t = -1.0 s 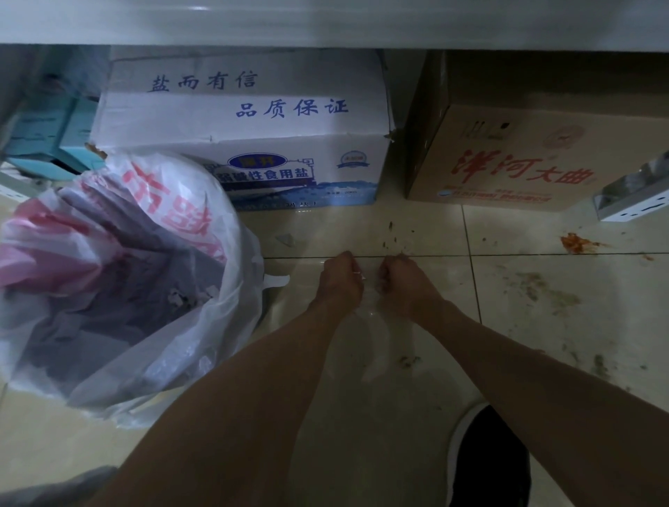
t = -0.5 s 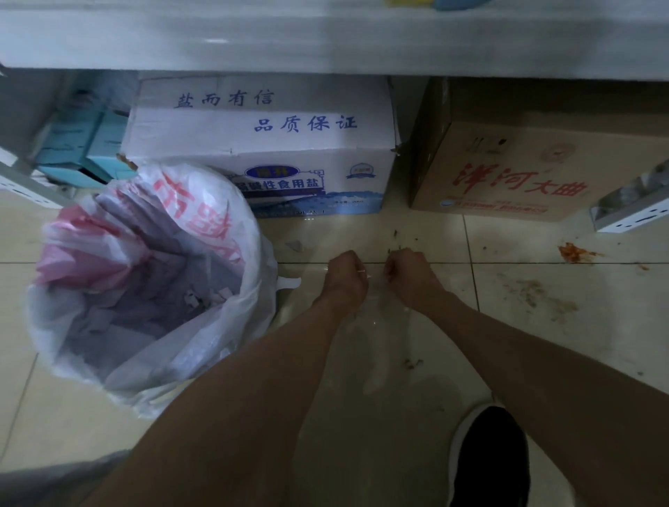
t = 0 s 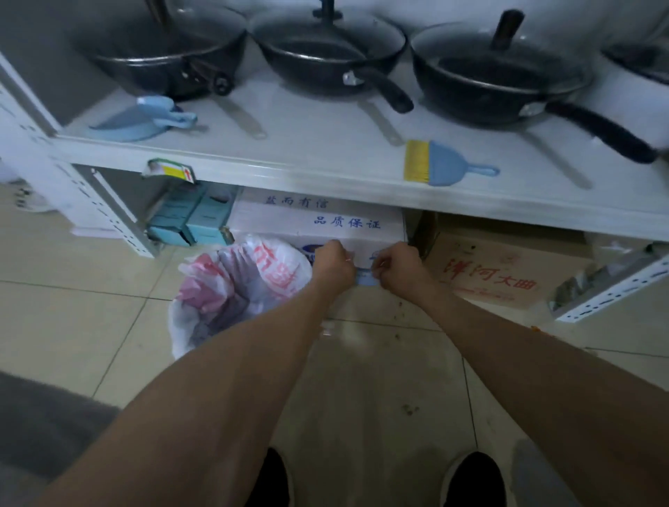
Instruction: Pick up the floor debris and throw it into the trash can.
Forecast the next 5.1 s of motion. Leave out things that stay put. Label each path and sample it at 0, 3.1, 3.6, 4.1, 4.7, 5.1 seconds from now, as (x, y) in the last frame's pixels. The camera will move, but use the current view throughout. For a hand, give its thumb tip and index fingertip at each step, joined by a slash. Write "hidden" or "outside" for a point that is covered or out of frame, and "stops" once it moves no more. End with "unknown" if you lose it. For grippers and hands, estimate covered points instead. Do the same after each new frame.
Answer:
clear plastic strip: (363, 269) (358, 322) (362, 344) (364, 347) (368, 348) (375, 347)
left hand: (345, 258)/(341, 258) (323, 318)/(316, 309) (331, 343)/(331, 335) (337, 346)/(335, 336) (333, 342)/(333, 341) (341, 343)/(344, 345)
right hand: (378, 271)/(374, 270) (388, 327)/(381, 327) (394, 331)/(389, 334) (400, 338)/(391, 338) (404, 335)/(396, 334) (409, 349)/(405, 347)

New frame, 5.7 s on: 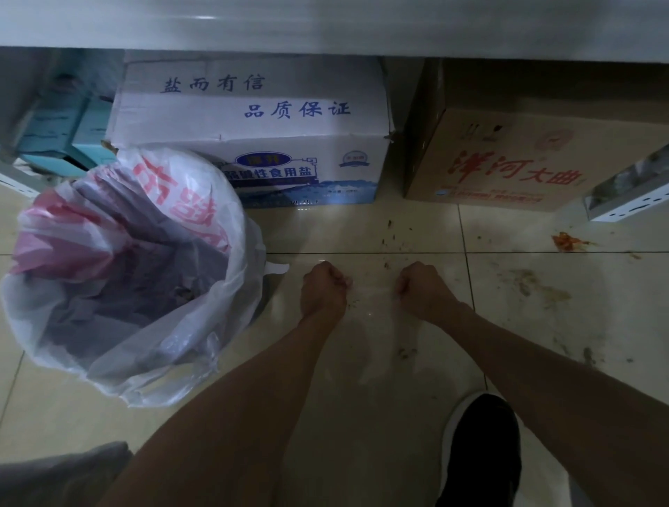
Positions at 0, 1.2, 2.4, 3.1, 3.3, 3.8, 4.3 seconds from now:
clear plastic strip: (372, 290) (385, 291) (199, 195) (147, 237) hidden hidden hidden
left hand: (338, 284)/(343, 282) (340, 291)/(346, 291) (131, 187)/(146, 198) (123, 251)/(122, 255) (127, 217)/(136, 221) (137, 16)/(141, 32) outside
right hand: (404, 297)/(398, 292) (432, 283)/(430, 287) (244, 177)/(245, 177) (189, 224)/(192, 224) (226, 169)/(229, 177) outside outside

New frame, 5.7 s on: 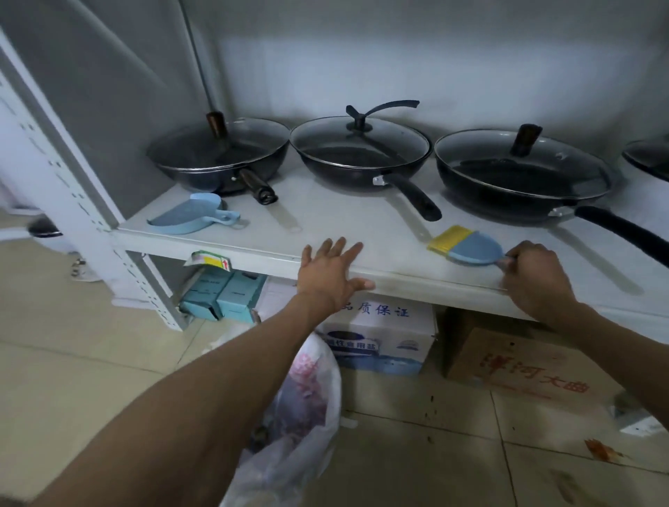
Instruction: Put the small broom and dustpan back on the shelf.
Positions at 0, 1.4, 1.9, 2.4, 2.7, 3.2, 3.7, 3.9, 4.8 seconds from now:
small blue brush with yellow bristles: (470, 247) (194, 215) (195, 202) (205, 228) (209, 228) (206, 234) (213, 230) (212, 228) (206, 229)
small blue dustpan: (189, 214) (186, 216) (186, 219) (203, 236) (205, 237) (203, 236) (207, 237) (208, 239) (202, 230)
left hand: (373, 277)/(358, 239) (143, 216)/(141, 222) (154, 224)/(145, 229) (169, 249)/(166, 246) (176, 254)/(177, 253) (171, 256)/(170, 254) (172, 253)/(172, 252) (172, 248)/(179, 250) (175, 251)/(179, 253)
right hand: (504, 262)/(510, 261) (237, 225)/(228, 216) (227, 214)/(227, 200) (237, 235)/(236, 220) (242, 225)/(244, 222) (242, 224)/(247, 230) (255, 233)/(256, 228) stops

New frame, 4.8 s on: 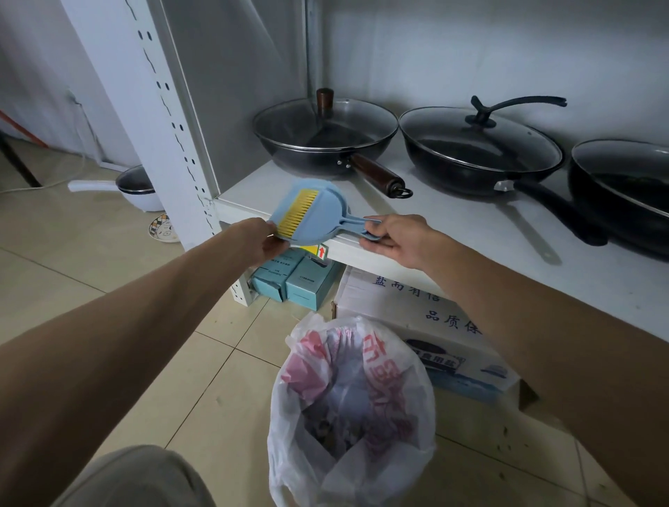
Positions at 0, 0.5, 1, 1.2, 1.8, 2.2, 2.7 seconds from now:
trash can lined with a white and red bag: (352, 408) (352, 408) (352, 408) (352, 408) (351, 413) (331, 404) (264, 361)
left hand: (278, 232)/(283, 235) (272, 219)/(275, 220) (275, 215)/(277, 223) (256, 211)/(259, 211) (283, 363)/(269, 368) (275, 369)/(263, 359) (209, 333)/(197, 344)
right hand: (364, 226)/(365, 224) (354, 225)/(370, 214) (353, 210)/(375, 200) (364, 224)/(388, 208) (405, 382)/(415, 386) (401, 385)/(408, 375) (327, 352)/(334, 347)

